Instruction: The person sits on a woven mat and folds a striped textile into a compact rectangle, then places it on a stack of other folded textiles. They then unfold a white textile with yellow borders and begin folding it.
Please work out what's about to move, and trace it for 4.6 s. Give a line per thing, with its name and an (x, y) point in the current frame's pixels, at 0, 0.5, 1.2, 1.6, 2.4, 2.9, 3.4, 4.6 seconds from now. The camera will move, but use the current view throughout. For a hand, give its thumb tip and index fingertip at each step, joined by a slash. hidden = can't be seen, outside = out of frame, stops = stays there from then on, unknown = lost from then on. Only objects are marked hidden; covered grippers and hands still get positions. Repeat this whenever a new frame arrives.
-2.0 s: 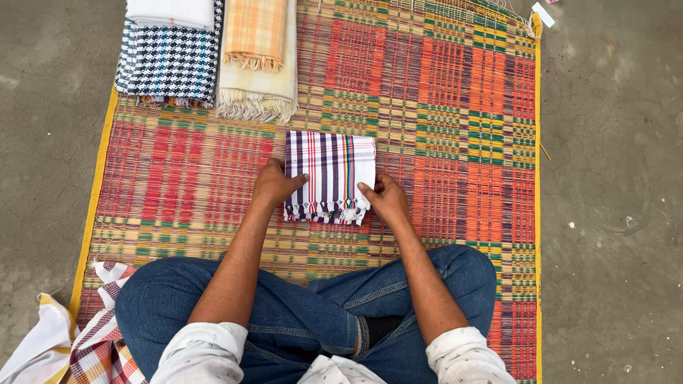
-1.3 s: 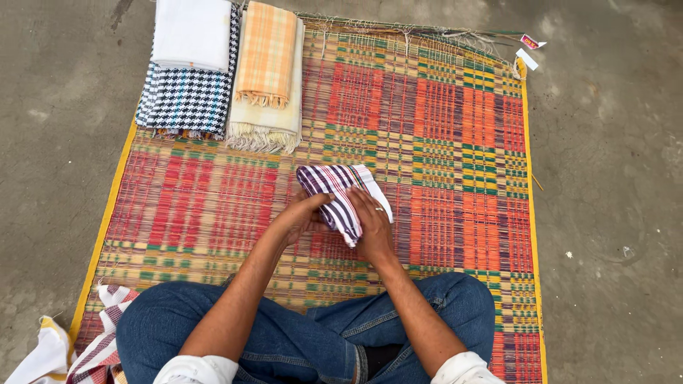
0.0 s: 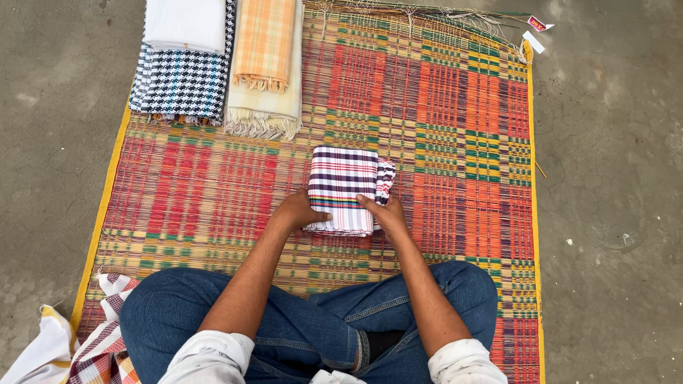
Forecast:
purple striped white textile: (348, 191) (348, 190) (375, 152) (333, 136) (342, 207) (215, 170) (190, 100) (191, 91)
left hand: (332, 218)/(309, 196) (332, 218)/(308, 199) (342, 176)/(330, 149) (329, 156)/(322, 143) (306, 192)/(309, 157) (194, 164)/(179, 146) (174, 125)/(155, 105) (177, 120)/(152, 119)
right hand: (361, 198)/(372, 193) (360, 200)/(372, 192) (391, 170)/(396, 160) (353, 160)/(358, 150) (410, 203)/(386, 169) (260, 154)/(267, 146) (242, 111)/(261, 101) (242, 116)/(268, 99)

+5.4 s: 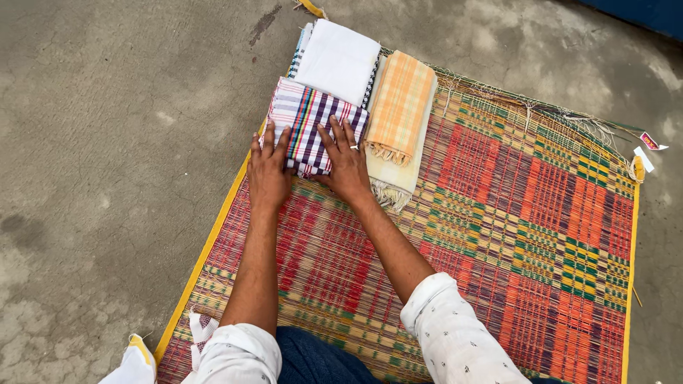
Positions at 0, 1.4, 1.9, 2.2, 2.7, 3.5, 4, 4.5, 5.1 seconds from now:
white cloth with yellow borders: (132, 365) (132, 365) (132, 365) outside outside (473, 270) (440, 278) (426, 275) (447, 178)
left hand: (290, 171)/(286, 130) (357, 284)/(337, 248) outside outside outside (373, 251)/(363, 217) (409, 282)/(406, 260) (398, 288)/(391, 234) (383, 196)/(369, 175)
right hand: (311, 183)/(317, 127) (355, 309)/(356, 286) outside outside outside (468, 331)/(471, 287) (573, 289)/(584, 277) (492, 279)/(509, 253) (609, 240)/(591, 221)

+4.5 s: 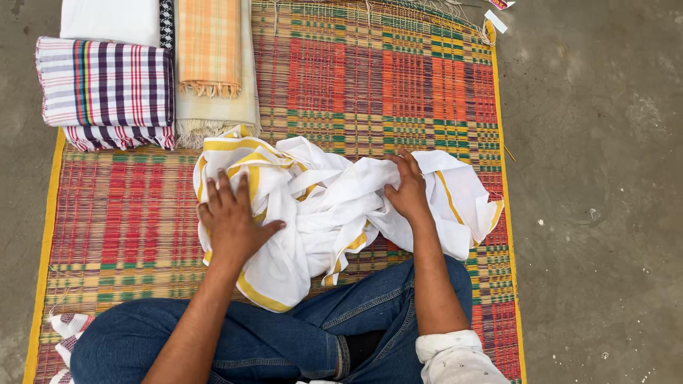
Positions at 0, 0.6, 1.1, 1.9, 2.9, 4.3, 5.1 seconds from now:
white cloth with yellow borders: (331, 205) (300, 125) (336, 157) (330, 154) (320, 168) (341, 154) (335, 222)
left hand: (280, 224)/(246, 173) (190, 133)/(178, 117) (227, 201)/(198, 175) (227, 188)/(227, 174) (221, 155)/(217, 145) (281, 214)/(279, 218) (346, 313)/(348, 285)
right hand: (385, 186)/(389, 154) (452, 105)/(435, 92) (429, 197)/(443, 181) (405, 190)/(403, 178) (345, 99)/(343, 102) (299, 228)/(304, 201) (350, 299)/(345, 283)

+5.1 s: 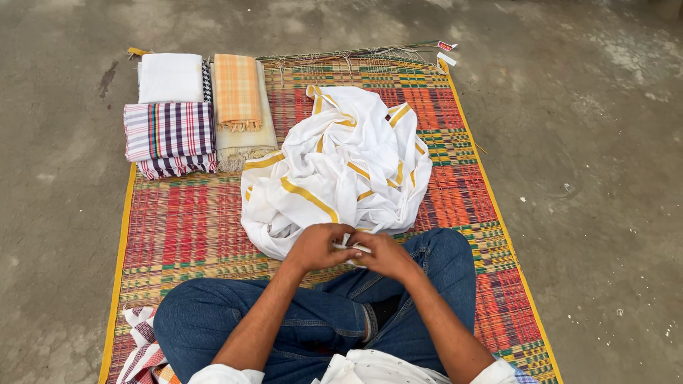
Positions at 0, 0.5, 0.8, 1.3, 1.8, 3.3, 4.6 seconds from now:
white cloth with yellow borders: (336, 176) (341, 172) (338, 168) (342, 164) (336, 148) (347, 179) (356, 174)
left hand: (354, 251)/(353, 232) (252, 183)/(246, 179) (251, 181)/(251, 182) (231, 190)/(219, 176) (337, 193)/(337, 167) (329, 257)/(327, 226) (283, 197)/(281, 196)
right hand: (357, 252)/(352, 242) (470, 161)/(468, 158) (450, 171)/(449, 169) (450, 160)/(448, 157) (336, 191)/(331, 189) (525, 130)/(523, 130) (522, 165)/(521, 165)

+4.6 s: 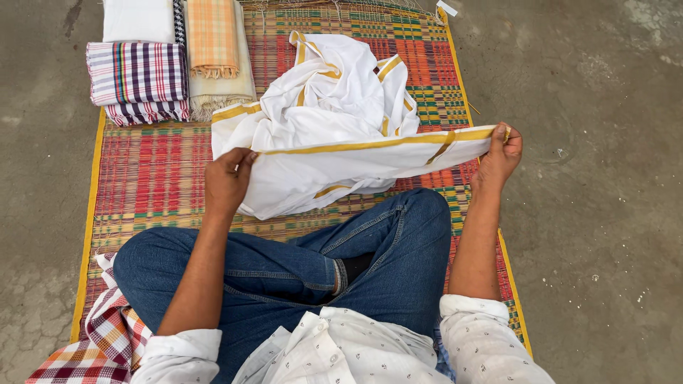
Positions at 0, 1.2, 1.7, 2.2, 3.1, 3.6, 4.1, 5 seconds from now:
white cloth with yellow borders: (331, 133) (310, 115) (308, 100) (308, 103) (313, 109) (323, 108) (316, 113) (309, 114)
left hand: (255, 156)/(253, 155) (212, 108)/(211, 111) (290, 124)/(291, 126) (274, 126)/(271, 123) (297, 144)/(295, 154) (203, 111)/(199, 103) (179, 120)/(176, 110) (125, 100)/(137, 96)
right hand: (503, 125)/(503, 126) (418, 95)/(416, 98) (297, 133)/(293, 130) (351, 105)/(354, 105) (409, 84)/(416, 88) (495, 106)/(491, 116) (468, 100)/(467, 106) (474, 103)/(465, 100)

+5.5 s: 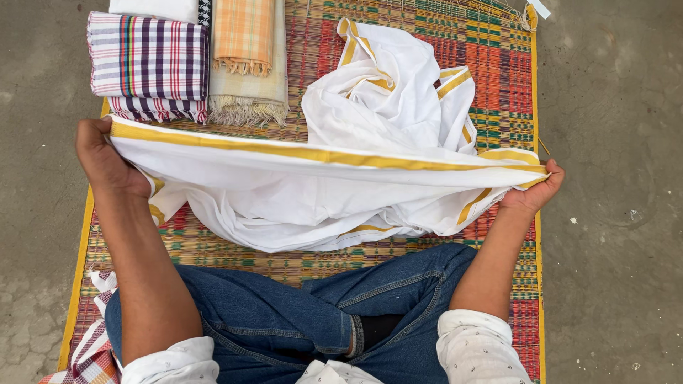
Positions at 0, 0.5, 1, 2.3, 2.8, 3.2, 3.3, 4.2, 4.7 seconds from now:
white cloth with yellow borders: (352, 155) (346, 152) (358, 144) (361, 144) (352, 146) (352, 146) (352, 146) (389, 184) (386, 163)
left hand: (105, 120)/(120, 113) (248, 127)/(257, 132) (318, 176)/(321, 172) (214, 128)/(202, 119) (209, 120)/(202, 107) (221, 121)/(222, 122) (222, 123)/(221, 124) (294, 227)/(290, 220) (332, 256)/(336, 259)
right hand: (553, 162)/(541, 154) (471, 127)/(483, 117) (358, 170)/(361, 171) (525, 135)/(519, 130) (395, 154)/(403, 140) (408, 169)/(412, 153) (415, 174)/(418, 160) (509, 238)/(504, 231) (370, 264)/(371, 261)

